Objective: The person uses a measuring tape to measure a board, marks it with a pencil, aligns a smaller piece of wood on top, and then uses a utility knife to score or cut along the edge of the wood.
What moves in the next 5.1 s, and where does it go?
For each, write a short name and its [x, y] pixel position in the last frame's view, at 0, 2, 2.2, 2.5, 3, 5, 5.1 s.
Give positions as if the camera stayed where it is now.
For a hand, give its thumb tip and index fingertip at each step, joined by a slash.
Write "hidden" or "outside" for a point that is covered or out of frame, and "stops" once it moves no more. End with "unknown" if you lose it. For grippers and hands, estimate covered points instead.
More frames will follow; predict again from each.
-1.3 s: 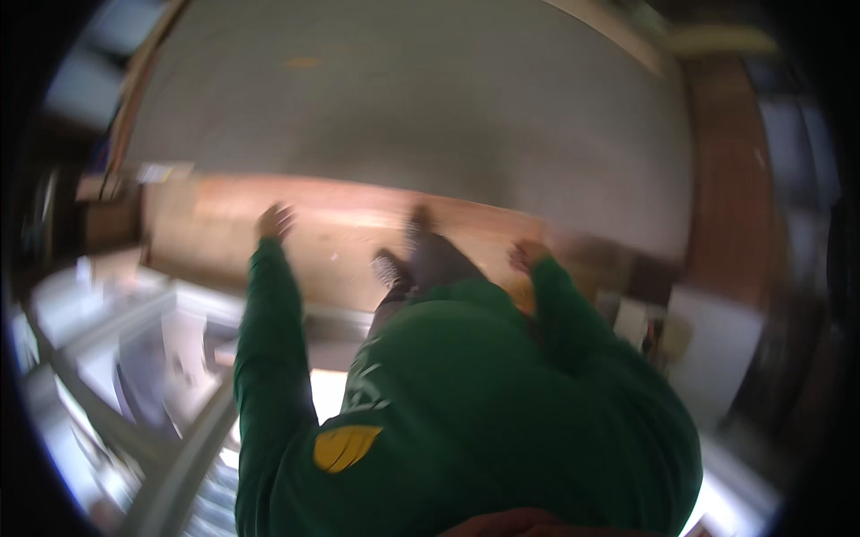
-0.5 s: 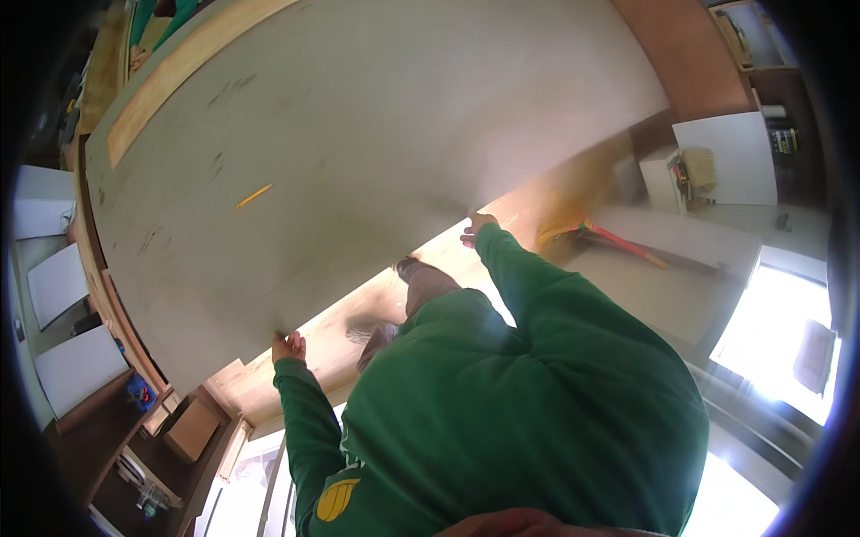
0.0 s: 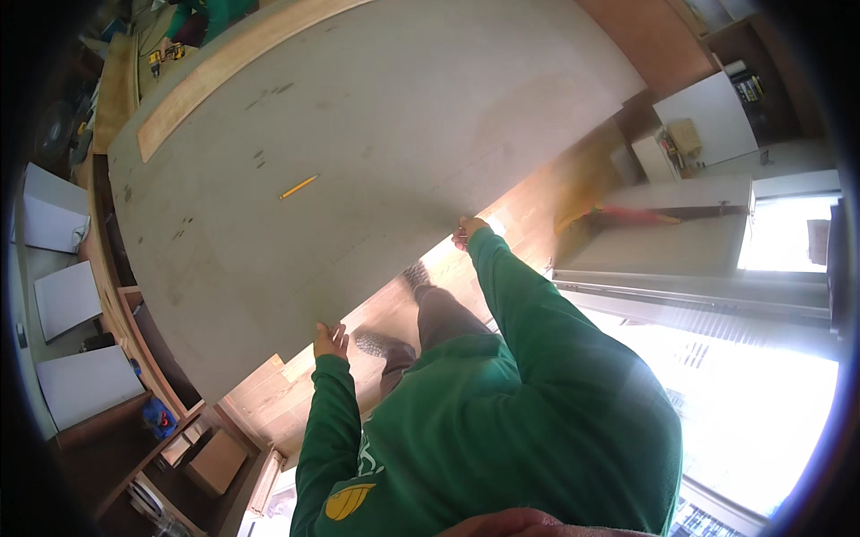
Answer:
large gray board: [376, 154] [333, 182] stops
blue tape measure with yellow blade: hidden hidden [157, 380] [202, 429] [234, 430] [274, 382] [271, 383]
left hand: [315, 323]/[326, 322] [142, 355]/[141, 358] [151, 376]/[157, 371] [209, 441]/[203, 413] [240, 451]/[237, 423] [282, 371]/[287, 371] [280, 371]/[284, 371]
right hand: [462, 217]/[458, 227] [355, 489]/[367, 488] [321, 463]/[333, 456] [201, 432]/[205, 426] [242, 432]/[252, 428] [300, 338]/[300, 341] [301, 331]/[302, 335]

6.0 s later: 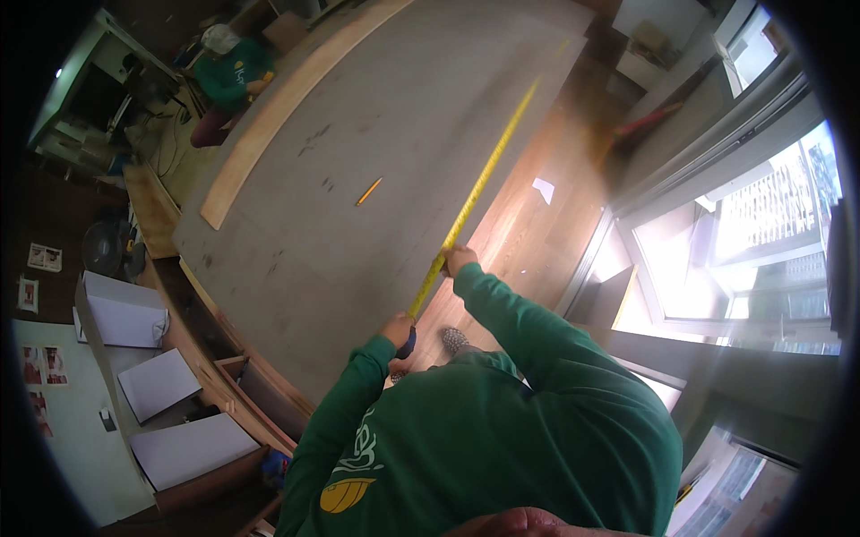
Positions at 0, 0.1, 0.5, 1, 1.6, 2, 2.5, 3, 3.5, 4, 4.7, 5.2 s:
blue tape measure with yellow blade: [404, 344] [395, 351] [364, 402] [371, 393] [373, 393] [375, 391] [382, 386] [402, 372] [409, 374] [407, 383] [374, 384] [378, 382]
left hand: [411, 324]/[412, 325] [400, 330]/[402, 332] [372, 385]/[374, 386] [375, 379]/[380, 379] [376, 373]/[380, 377] [379, 371]/[383, 374] [388, 370]/[393, 371] [404, 363]/[408, 364] [409, 362]/[409, 363] [414, 368]/[413, 372] [389, 380]/[389, 379] [393, 357]/[397, 359]
right hand: [443, 248]/[439, 251] [436, 234]/[438, 235] [488, 184]/[489, 186] [505, 164]/[506, 166] [509, 159]/[505, 164] [522, 208]/[520, 218] [514, 307]/[518, 312] [525, 302]/[529, 308] [524, 308]/[526, 314] [522, 328]/[524, 329] [485, 218]/[476, 226] [485, 211]/[470, 221]

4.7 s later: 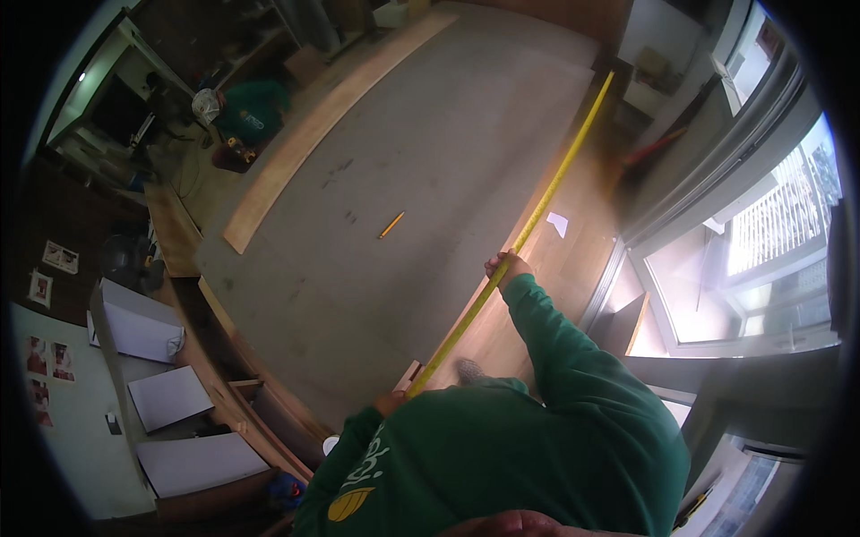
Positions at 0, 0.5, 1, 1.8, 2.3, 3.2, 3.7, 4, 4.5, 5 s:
large gray board: [423, 195] [423, 195] [423, 195] [423, 195] [423, 195] [423, 195] [423, 195] [423, 195] [423, 195] [379, 224]
blue tape measure with yellow blade: [395, 405] [400, 402] [407, 405] [418, 412] [381, 436] [315, 445] [306, 434] [311, 449] [313, 438] [287, 417]
yellow pencil: [391, 226] [391, 226] [391, 226] [391, 226] [391, 226] [391, 226] [391, 226] [392, 220] [415, 242] hidden
left hand: [409, 403]/[409, 402] [415, 381]/[418, 382] [423, 397]/[417, 386] [423, 404]/[426, 399] [392, 433]/[395, 429] [320, 428]/[325, 433] [312, 418]/[314, 422] [316, 430]/[319, 438] [319, 422]/[321, 428] [295, 400]/[298, 406]
right hand: [505, 250]/[496, 257] [505, 243]/[492, 253] [437, 330]/[429, 342] [431, 361]/[424, 371] [446, 343]/[438, 352] [419, 432]/[425, 424] [419, 284]/[424, 282] [403, 234]/[399, 222] [426, 249]/[428, 244] [473, 344]/[474, 350]

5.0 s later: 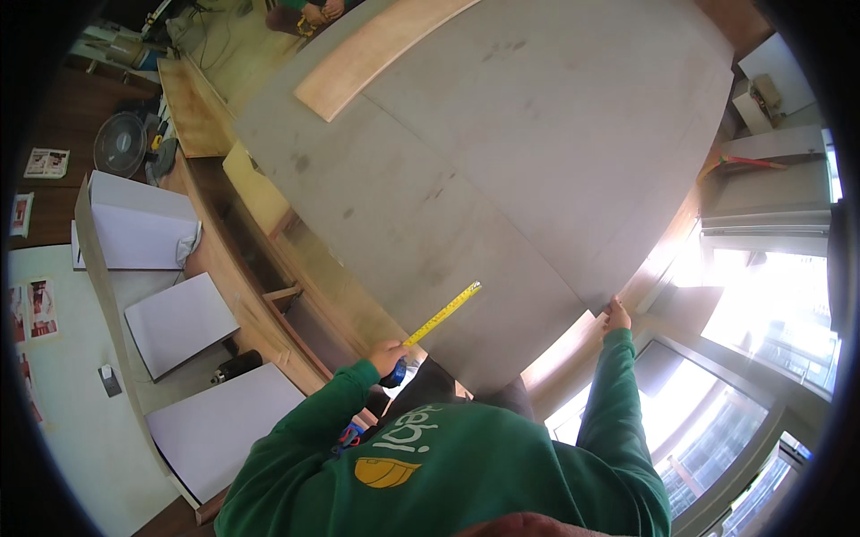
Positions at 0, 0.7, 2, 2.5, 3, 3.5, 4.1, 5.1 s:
large gray board: [558, 134] [574, 123] stops
blue tape measure with yellow blade: [394, 372] [403, 376] [401, 367] [410, 352] [546, 398] [623, 404] [668, 370] [771, 278]
left hand: [410, 348]/[410, 355] [414, 356]/[415, 363] [408, 345]/[411, 350] [417, 326]/[423, 333] [559, 371]/[561, 374] [632, 375]/[631, 380] [642, 277]/[642, 279] [703, 106]/[702, 110]
right hand: [617, 298]/[611, 303] [611, 312]/[610, 314] [563, 409]/[562, 403] [548, 403]/[549, 397] [575, 391]/[570, 378] [637, 393]/[623, 375] [663, 358]/[654, 357] [749, 276]/[747, 285]

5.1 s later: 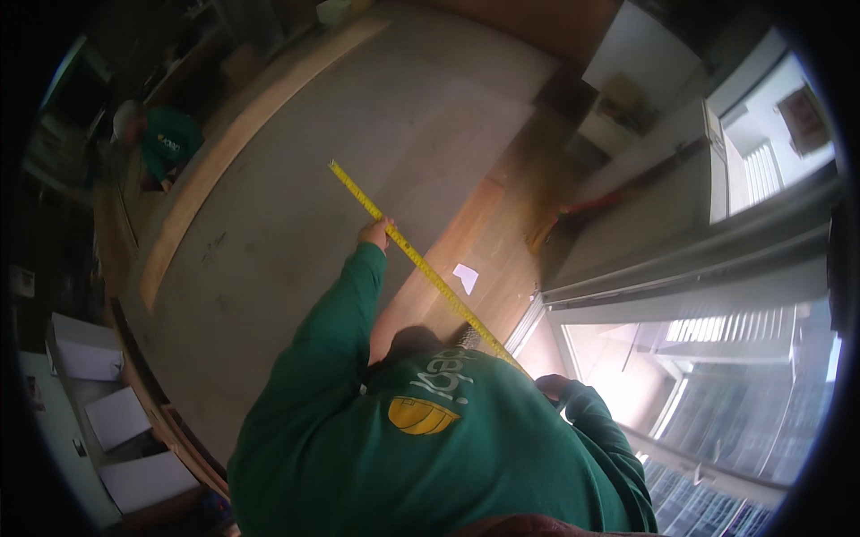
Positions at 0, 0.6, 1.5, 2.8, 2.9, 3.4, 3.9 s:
blue tape measure with yellow blade: [550, 393] [597, 252] [538, 132] [527, 116] [527, 115] [526, 115] [521, 107]
left hand: [379, 219]/[386, 222] [438, 126]/[445, 132] unknown
right hand: [530, 387]/[531, 396] [581, 270]/[583, 275] [525, 126]/[527, 129] [514, 105]/[519, 110] [513, 104]/[519, 109] [513, 104]/[519, 109] [508, 96]/[513, 101]

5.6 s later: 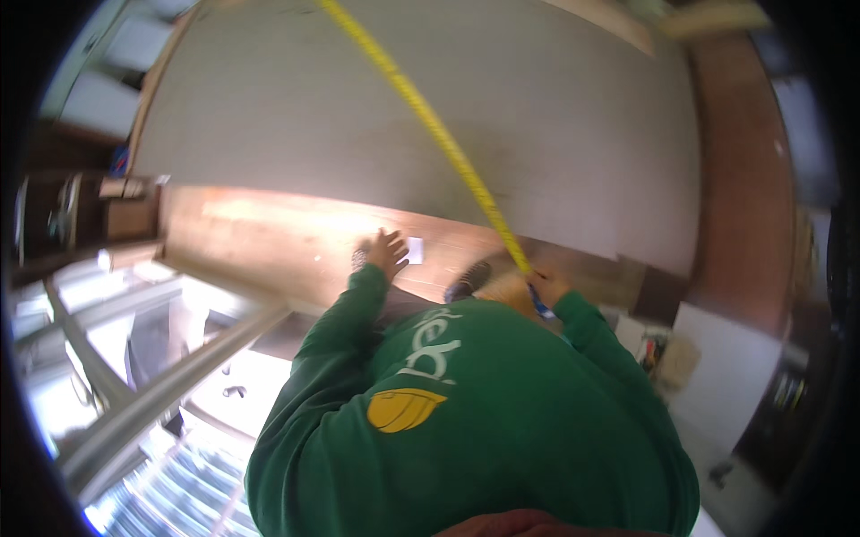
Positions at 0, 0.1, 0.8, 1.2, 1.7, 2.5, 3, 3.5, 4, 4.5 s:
blue tape measure with yellow blade: [540, 299] [483, 273] [319, 229] [242, 212] [210, 124] [181, 56] [182, 52] [175, 69] [174, 73] [182, 74]
left hand: [379, 230]/[400, 232] [333, 270]/[327, 260] [250, 262]/[261, 255] [141, 220]/[149, 215] [100, 283]/[105, 279] [162, 209]/[168, 209] [163, 192]/[168, 196] [162, 195]/[166, 199] [163, 197]/[166, 200] [150, 192]/[146, 191]
right hand: [528, 275]/[531, 281] [465, 251]/[469, 260] [297, 209]/[307, 219] [222, 211]/[234, 212] [236, 134]/[247, 131] [223, 32]/[220, 34] [219, 31]/[213, 33] [190, 67]/[188, 65] [177, 78]/[174, 63] [181, 81]/[187, 58]

